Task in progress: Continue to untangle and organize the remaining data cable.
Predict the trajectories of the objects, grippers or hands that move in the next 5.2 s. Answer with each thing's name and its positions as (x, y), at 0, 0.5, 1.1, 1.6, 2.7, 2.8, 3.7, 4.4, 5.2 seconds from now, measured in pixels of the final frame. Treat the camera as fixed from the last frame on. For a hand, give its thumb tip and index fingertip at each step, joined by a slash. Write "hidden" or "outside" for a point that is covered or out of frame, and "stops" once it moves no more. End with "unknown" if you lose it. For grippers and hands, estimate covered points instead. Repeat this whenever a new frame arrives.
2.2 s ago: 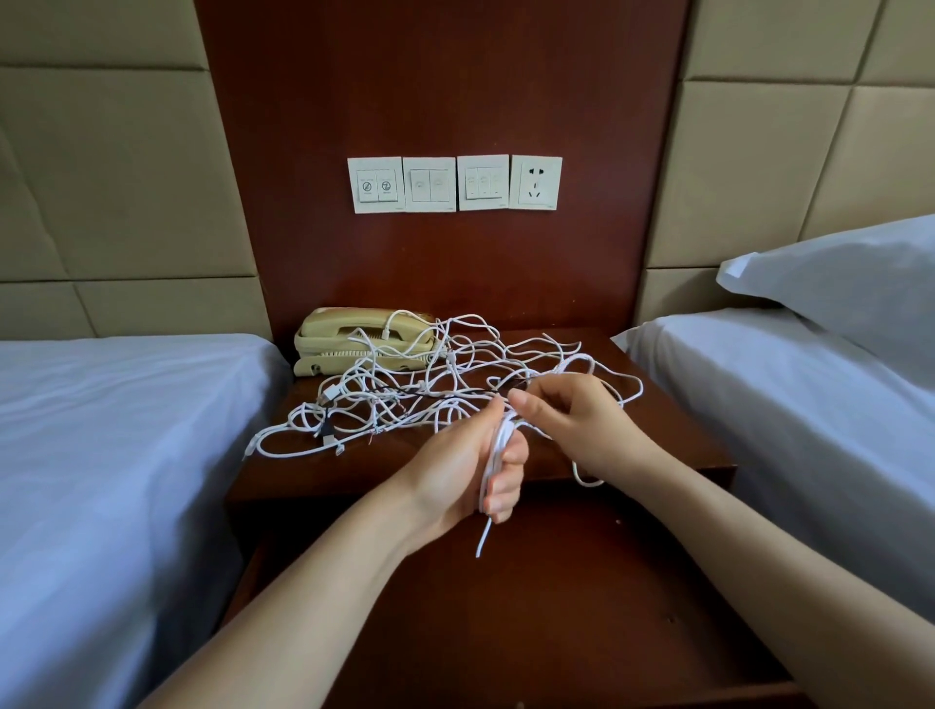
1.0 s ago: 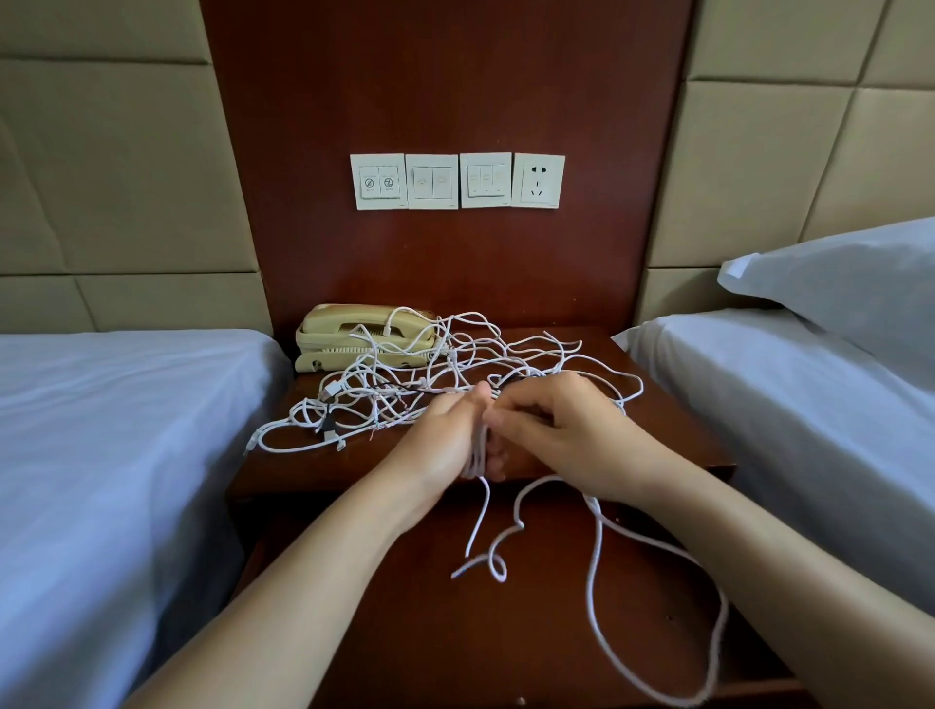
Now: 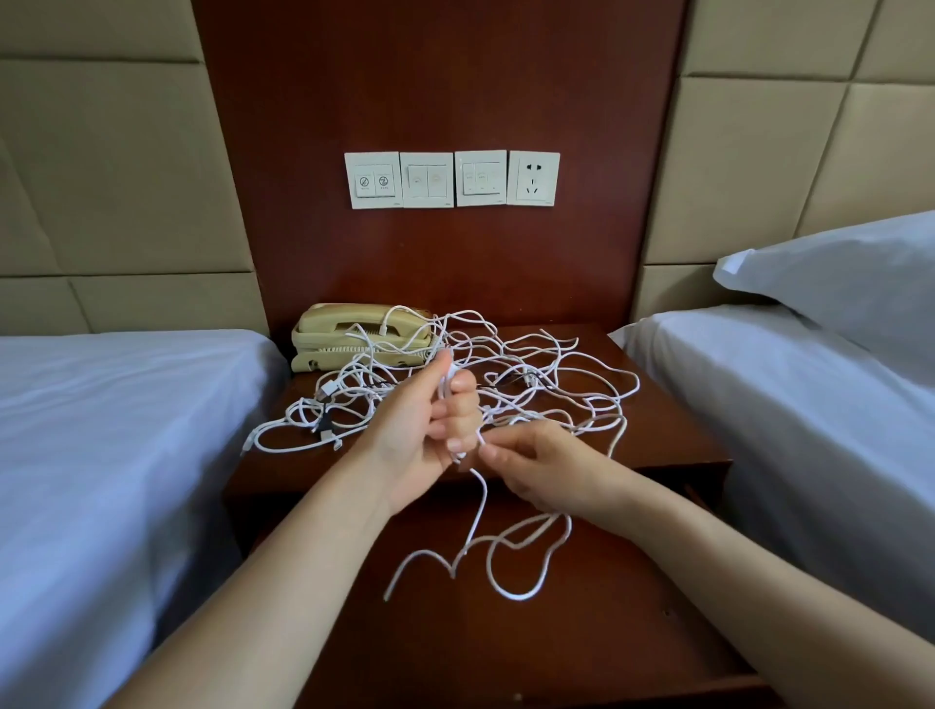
white data cable: (451, 417) (417, 431) (497, 432) (482, 402) (476, 436) (486, 451) (506, 426) (522, 383) (476, 410)
left hand: (452, 345)/(457, 388) (408, 337)/(424, 374) (498, 356)/(522, 440) (491, 359)/(491, 415) (471, 375)/(491, 445) (488, 378)/(505, 462) (489, 393)/(469, 437) (470, 377)/(462, 429) (478, 374)/(479, 430)
right hand: (479, 445)/(468, 473) (432, 465)/(433, 490) (497, 373)/(519, 412) (506, 402)/(537, 448) (473, 451)/(486, 480) (482, 423)/(494, 450) (533, 403)/(557, 427) (561, 470)/(527, 467) (511, 428)/(532, 453)

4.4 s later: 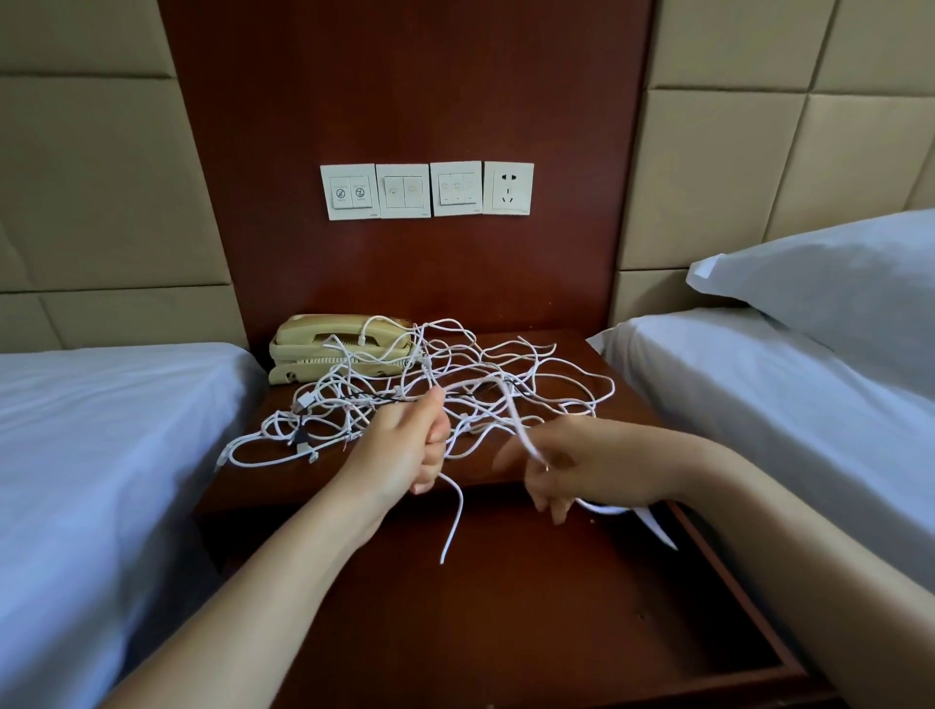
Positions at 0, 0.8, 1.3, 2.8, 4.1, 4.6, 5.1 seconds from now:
white data cable: (489, 392) (444, 419) (431, 443) (483, 467) (465, 438) (438, 435) (496, 476)
left hand: (439, 387)/(430, 439) (445, 384)/(444, 440) (424, 386)/(441, 403) (449, 386)/(478, 410) (420, 371)/(423, 436) (403, 377)/(400, 437) (474, 421)/(463, 476)
right hand: (529, 477)/(497, 474) (480, 437)/(502, 460) (440, 481)/(466, 501) (477, 412)/(495, 436) (464, 433)/(451, 449) (420, 478)/(434, 495) (482, 411)/(514, 449)

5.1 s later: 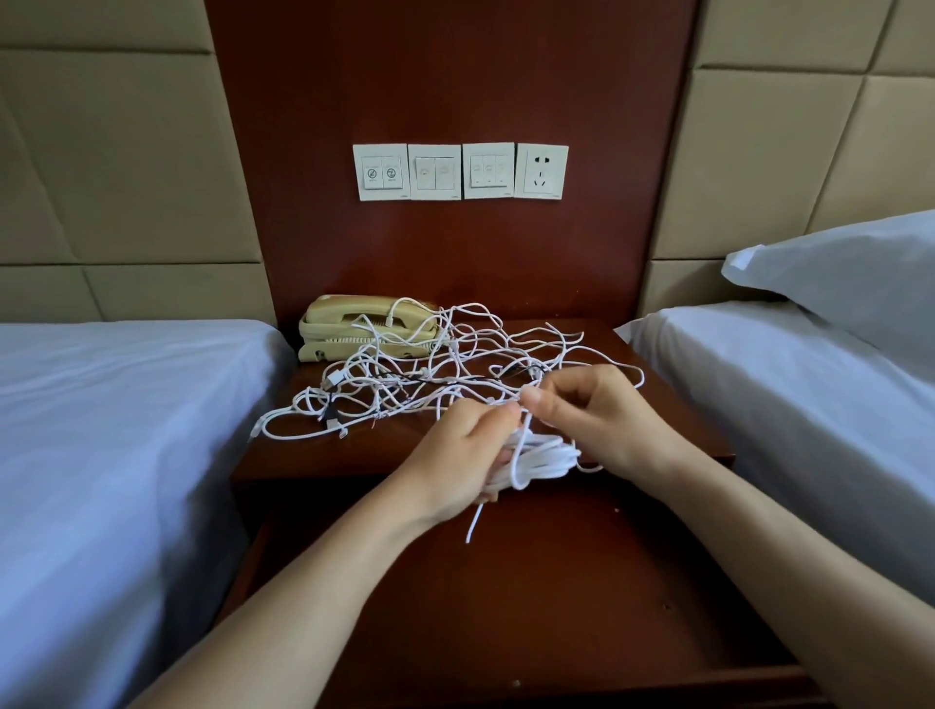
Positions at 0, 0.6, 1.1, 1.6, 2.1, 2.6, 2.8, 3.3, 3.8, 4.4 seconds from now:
white data cable: (532, 458) (470, 419) (535, 437) (474, 402) (473, 394) (478, 402) (479, 402) (472, 398) (449, 380) (476, 396)
left hand: (510, 402)/(499, 455) (442, 361)/(434, 424) (508, 381)/(497, 458) (444, 365)/(470, 427) (443, 371)/(483, 394) (463, 392)/(499, 410) (468, 390)/(500, 407) (459, 383)/(502, 398) (435, 367)/(475, 380) (466, 385)/(495, 409)
right hand: (521, 391)/(549, 432) (463, 445)/(471, 468) (509, 404)/(519, 443) (484, 433)/(503, 453) (495, 410)/(489, 413) (486, 423)/(516, 453) (484, 424)/(500, 461) (484, 414)/(485, 443) (474, 413)/(470, 410) (473, 422)/(495, 421)

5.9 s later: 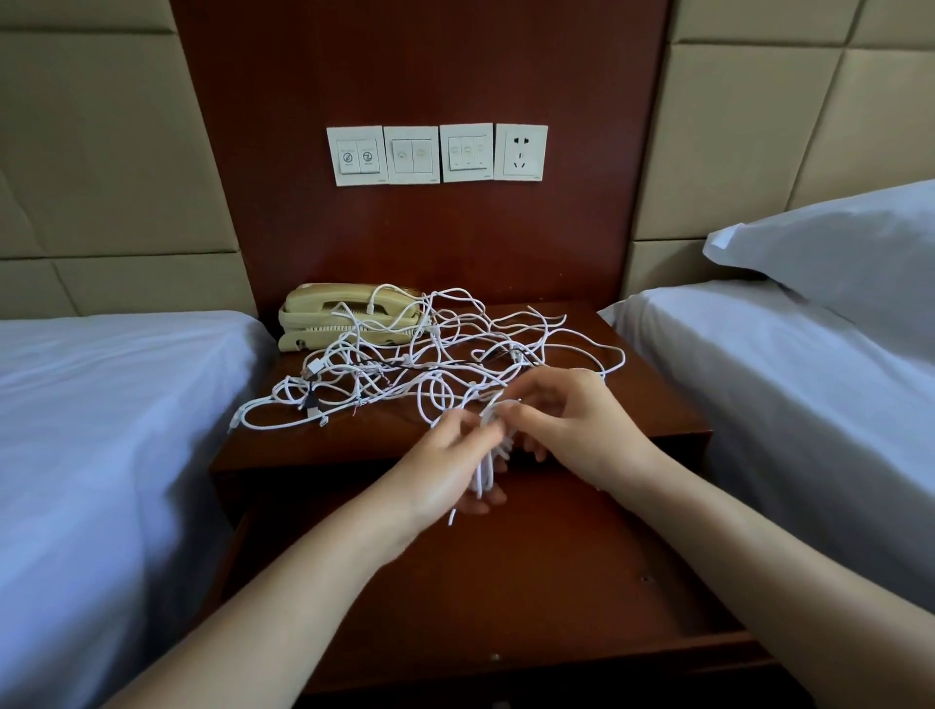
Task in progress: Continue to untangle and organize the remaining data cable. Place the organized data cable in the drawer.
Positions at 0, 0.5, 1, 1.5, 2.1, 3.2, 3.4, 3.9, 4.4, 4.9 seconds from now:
white data cable: (488, 450) (373, 571) (271, 646) (281, 641) (302, 615) stops
black data cable: (377, 368) (377, 368) (377, 368) (377, 368) (377, 368) (400, 290) (418, 281) (445, 284) (435, 279) (467, 331)
left hand: (503, 418)/(504, 437) (388, 571)/(383, 557) (296, 629)/(276, 603) (299, 621)/(281, 582) (380, 424)/(372, 412) (386, 357)/(374, 330) (393, 334)/(356, 302) (383, 323)/(396, 358) (324, 345)/(322, 355) (373, 333)/(384, 359)
right hand: (497, 402)/(496, 408) (385, 525)/(395, 526) (283, 601)/(298, 597) (312, 581)/(317, 577) (442, 384)/(433, 391) (431, 271)/(424, 278) (431, 264)/(426, 269) (500, 281)/(500, 290) (562, 252)/(563, 272) (584, 336)/(580, 340)

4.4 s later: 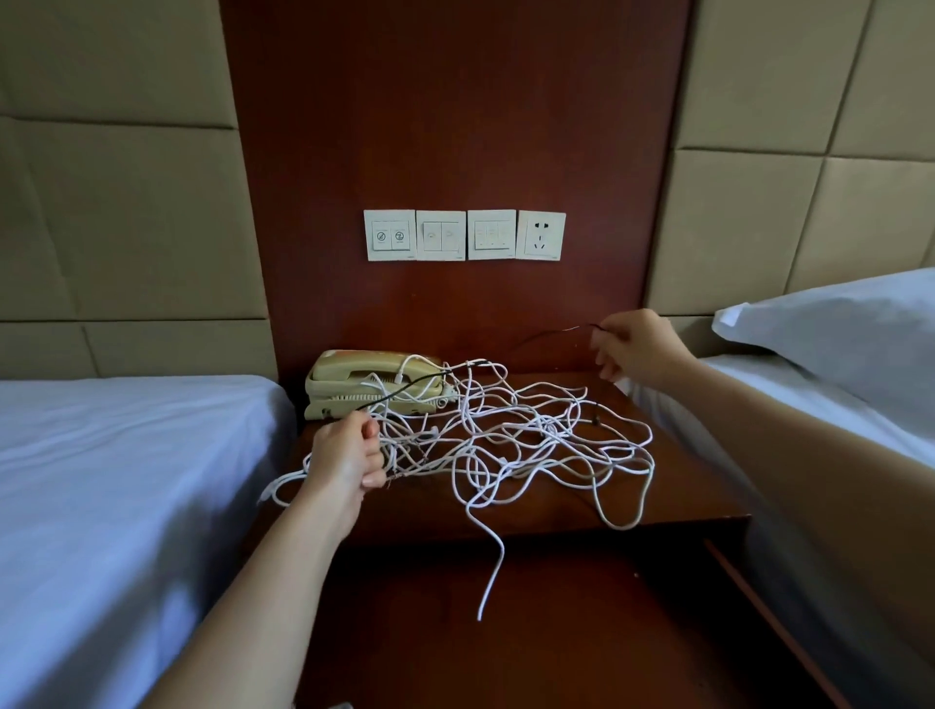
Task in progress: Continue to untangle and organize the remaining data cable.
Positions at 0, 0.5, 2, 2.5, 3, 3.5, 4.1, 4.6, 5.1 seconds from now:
black data cable: (482, 361) (511, 412) (533, 455) (507, 513) (503, 498) (536, 491) (480, 472) (526, 509) (546, 505)
left hand: (366, 422)/(368, 434) (417, 412)/(431, 439) (520, 451)/(514, 506) (492, 415)/(494, 457) (501, 443)/(523, 488) (536, 429)/(557, 509) (481, 417)/(493, 449) (524, 436)/(576, 496) (571, 459)/(579, 522)
right hand: (597, 335)/(598, 354) (621, 417)/(615, 420) (532, 442)/(534, 463) (497, 517)/(490, 523) (511, 479)/(514, 507) (531, 441)/(556, 464) (499, 522)/(507, 540) (518, 466)/(520, 483) (546, 444)/(562, 475)

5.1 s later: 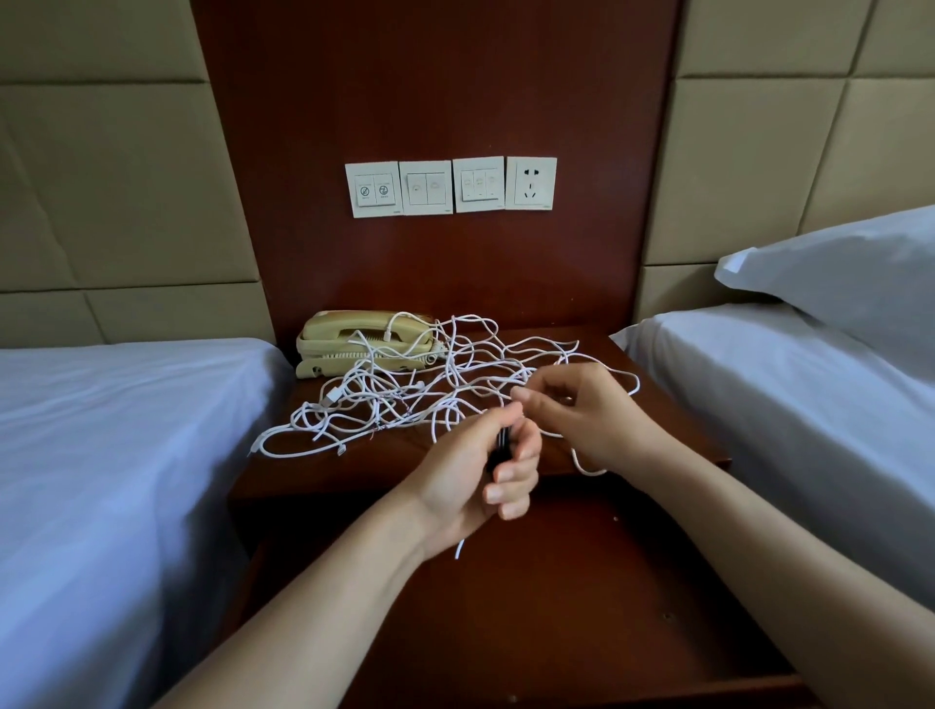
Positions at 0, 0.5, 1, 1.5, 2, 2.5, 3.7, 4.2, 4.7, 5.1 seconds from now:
black data cable: (501, 446) (468, 423) (476, 436) (502, 449) (496, 418) (482, 405) (492, 449) (467, 425) (498, 452) (472, 416)
left hand: (525, 402)/(524, 459) (485, 393)/(460, 432) (497, 411)/(463, 454) (487, 399)/(493, 438) (459, 396)/(490, 440) (445, 373)/(450, 429) (492, 406)/(483, 456) (445, 387)/(432, 442) (483, 419)/(474, 456) (446, 381)/(435, 435)
right hand: (507, 389)/(523, 419) (494, 444)/(481, 472) (488, 405)/(507, 442) (499, 401)/(512, 444) (523, 387)/(524, 428) (511, 390)/(512, 427) (491, 411)/(508, 441) (464, 457)/(469, 481) (484, 415)/(497, 437) (482, 434)/(493, 461)

